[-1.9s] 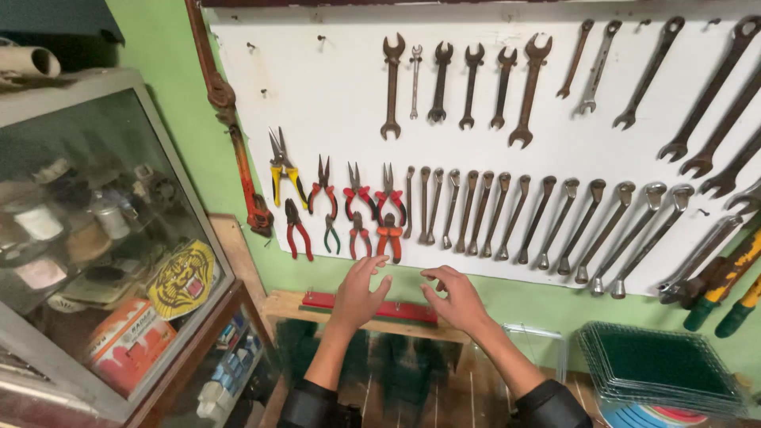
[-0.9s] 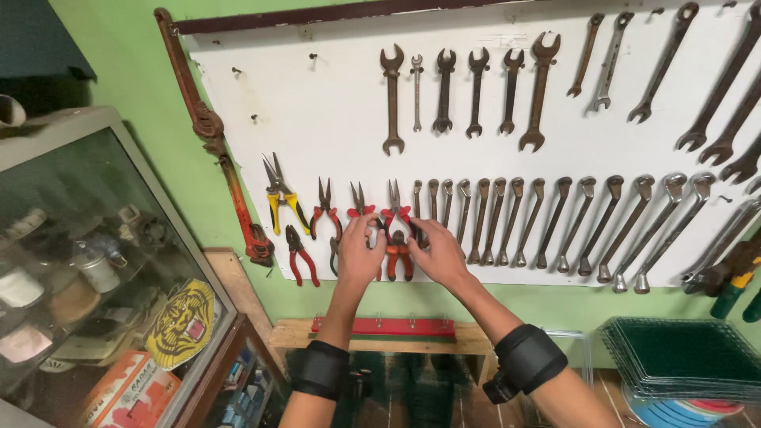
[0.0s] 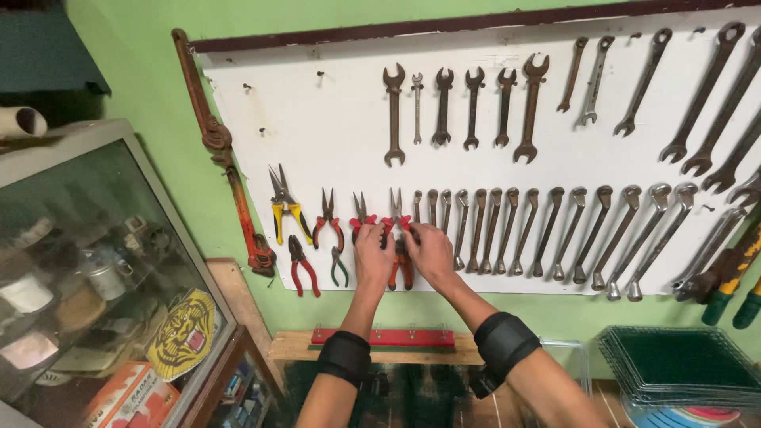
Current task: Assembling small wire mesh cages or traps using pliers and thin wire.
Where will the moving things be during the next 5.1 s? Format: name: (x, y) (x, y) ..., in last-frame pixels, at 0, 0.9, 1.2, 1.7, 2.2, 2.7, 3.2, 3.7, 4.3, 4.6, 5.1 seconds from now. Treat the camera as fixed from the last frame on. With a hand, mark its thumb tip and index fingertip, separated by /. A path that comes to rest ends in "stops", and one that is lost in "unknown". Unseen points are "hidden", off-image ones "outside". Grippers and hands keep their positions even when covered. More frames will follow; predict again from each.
red and black needle-nose pliers: (397, 221) (414, 265) (471, 327) (596, 395) (560, 365) (501, 351) (461, 345) (370, 364) (361, 396) (410, 414) outside
left hand: (390, 235)/(383, 222) (408, 280)/(398, 268) (462, 338)/(451, 326) (602, 408)/(583, 389) (572, 380)/(561, 361) (510, 368)/(499, 353) (465, 360)/(455, 346) (377, 378)/(367, 366) (367, 409)/(359, 395) outside/(402, 413) outside
right hand: (406, 233)/(410, 226) (423, 280)/(427, 267) (480, 341)/(485, 326) (613, 412)/(620, 397) (588, 381)/(581, 362) (523, 367)/(523, 350) (475, 357)/(477, 344) (386, 374)/(389, 358) (377, 409)/(382, 390) outside/(429, 412) outside

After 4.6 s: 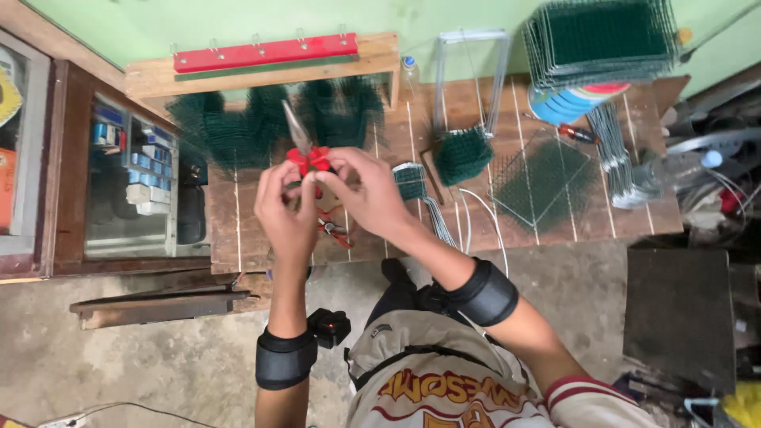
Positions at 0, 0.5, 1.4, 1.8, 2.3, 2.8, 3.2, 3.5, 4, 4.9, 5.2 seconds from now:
red and black needle-nose pliers: (308, 158) (481, 185) (645, 176) (621, 171) (538, 148) (482, 141) (472, 146) (472, 153) (476, 157) (536, 195) (547, 192)
stack of small green mesh squares: (461, 156) (461, 156) (461, 156) (461, 156) (461, 156) (451, 156) (447, 157) (445, 159) (446, 162) (455, 161) (455, 161)
small wooden board: (442, 181) (442, 181) (442, 181) (442, 181) (442, 181) (450, 188) (446, 189) (443, 190) (444, 193) (454, 191) (454, 191)
left hand: (308, 175)/(296, 161) (469, 194)/(465, 173) (628, 187)/(629, 166) (608, 187)/(605, 165) (482, 161)/(458, 123) (447, 157)/(412, 152) (432, 148)/(429, 155) (436, 149)/(436, 157) (440, 154)/(438, 155) (465, 152)/(448, 125) (514, 156)/(505, 129)
right hand: (319, 178)/(324, 155) (481, 207)/(492, 186) (632, 193)/(632, 183) (618, 187)/(617, 180) (541, 151)/(529, 150) (485, 141)/(477, 147) (477, 147)/(467, 151) (477, 155)/(467, 157) (479, 160)/(470, 161) (537, 195)/(531, 201) (549, 193)/(551, 201)

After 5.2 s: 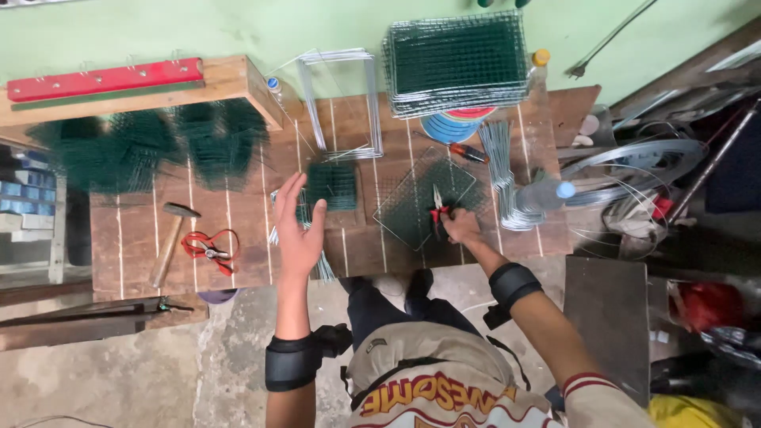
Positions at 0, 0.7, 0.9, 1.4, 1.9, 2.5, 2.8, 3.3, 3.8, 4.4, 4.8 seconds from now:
stack of small green mesh squares: (332, 185) (332, 185) (332, 185) (332, 185) (332, 185) (332, 185) (332, 185) (332, 185) (327, 199) (305, 191) (281, 212)
bent thin metal wire: hidden hidden hidden (522, 208) (544, 217) (575, 210) (510, 223) (308, 187) (178, 179) (188, 143) (201, 146)
left hand: (323, 204)/(305, 177) (492, 199)/(495, 183) (518, 210)/(520, 198) (510, 211)/(514, 205) (534, 220)/(531, 216) (557, 218)/(559, 206) (498, 226)/(492, 213) (317, 223)/(314, 209) (180, 198)/(179, 186) (195, 176)/(195, 165) (203, 171)/(203, 159)
right hand: (442, 213)/(448, 219) (542, 215)/(543, 208) (545, 214)/(548, 209) (543, 214)/(543, 209) (564, 220)/(563, 215) (597, 215)/(598, 208) (530, 224)/(530, 215) (383, 202)/(383, 186) (339, 215)/(342, 163) (330, 209)/(335, 167) (321, 200)/(326, 151)

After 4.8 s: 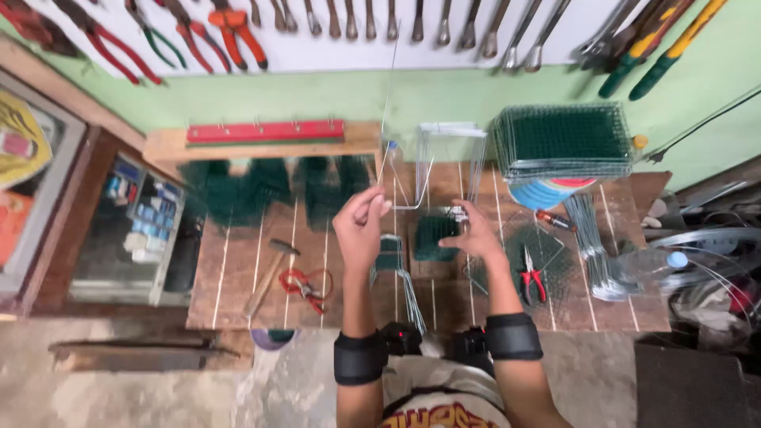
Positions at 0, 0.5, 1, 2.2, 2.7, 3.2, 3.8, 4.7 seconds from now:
bent thin metal wire: (383, 178) (381, 177) (388, 181) (419, 184) (415, 188) (420, 182) (399, 215) (401, 208)
small green mesh square: (449, 216) (473, 205) (475, 202) (445, 194) (438, 199) (434, 199) (416, 195) (413, 185)
left hand: (379, 199)/(380, 189) (368, 196)/(374, 184) (380, 200)/(387, 183) (414, 208)/(412, 181) (436, 206)/(403, 167) (440, 215)/(421, 177) (423, 209)/(397, 169) (431, 210)/(403, 168)
right hand: (440, 243)/(453, 200) (464, 224)/(479, 174) (472, 207)/(489, 178) (462, 199)/(462, 183) (457, 197)/(460, 179) (451, 196)/(451, 178) (449, 204)/(457, 173) (458, 196)/(462, 172)

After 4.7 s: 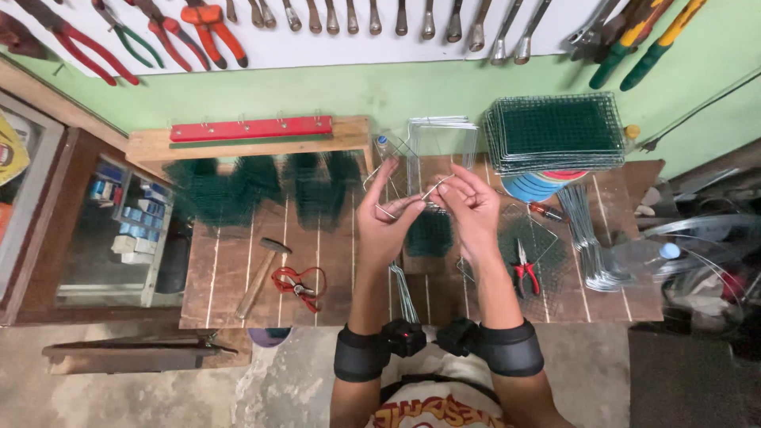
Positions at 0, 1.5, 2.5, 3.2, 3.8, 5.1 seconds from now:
bent thin metal wire: (386, 202) (387, 181) (389, 189) (394, 183) (408, 173) (423, 166)
small green mesh square: (398, 178) (405, 185) (409, 189) (413, 194) (416, 204) (425, 205)
left hand: (417, 204)/(388, 161) (424, 208)/(391, 166) (432, 209)/(400, 168) (431, 210)/(398, 169) (432, 223)/(405, 176) (441, 232)/(418, 175)
right hand: (444, 189)/(448, 165) (455, 190)/(477, 157) (463, 189)/(473, 168) (465, 192)/(473, 172) (466, 210)/(476, 175) (472, 217)/(507, 197)

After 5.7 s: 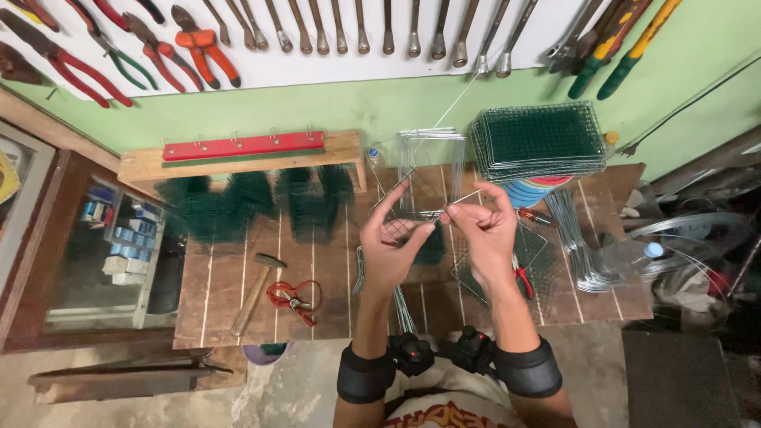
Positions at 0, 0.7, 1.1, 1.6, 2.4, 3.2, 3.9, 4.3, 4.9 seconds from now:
red and black needle-nose pliers: (520, 273) (520, 273) (515, 271) (510, 268) (511, 262) (606, 231) (597, 237) (603, 240) (600, 243)
bent thin metal wire: (402, 184) (434, 190) (444, 187) (455, 192) (470, 199) (489, 198) (518, 207) (519, 207) (508, 203)
small green mesh square: (410, 212) (441, 222) (455, 225) (470, 233) (483, 244) (495, 236) (517, 243) (514, 245) (510, 251)
left hand: (427, 228)/(401, 186) (460, 234)/(432, 196) (481, 238)/(448, 203) (494, 238)/(454, 207) (508, 248)/(469, 220) (519, 243)/(488, 215) (541, 250)/(516, 220) (539, 252)/(515, 223) (537, 258)/(500, 218)
right hand: (452, 211)/(473, 182) (484, 214)/(509, 211) (505, 218)/(525, 188) (495, 290)/(500, 274) (503, 272)/(517, 258) (572, 230)/(566, 223) (571, 236)/(558, 230) (573, 239)/(567, 233) (566, 243)/(563, 229)

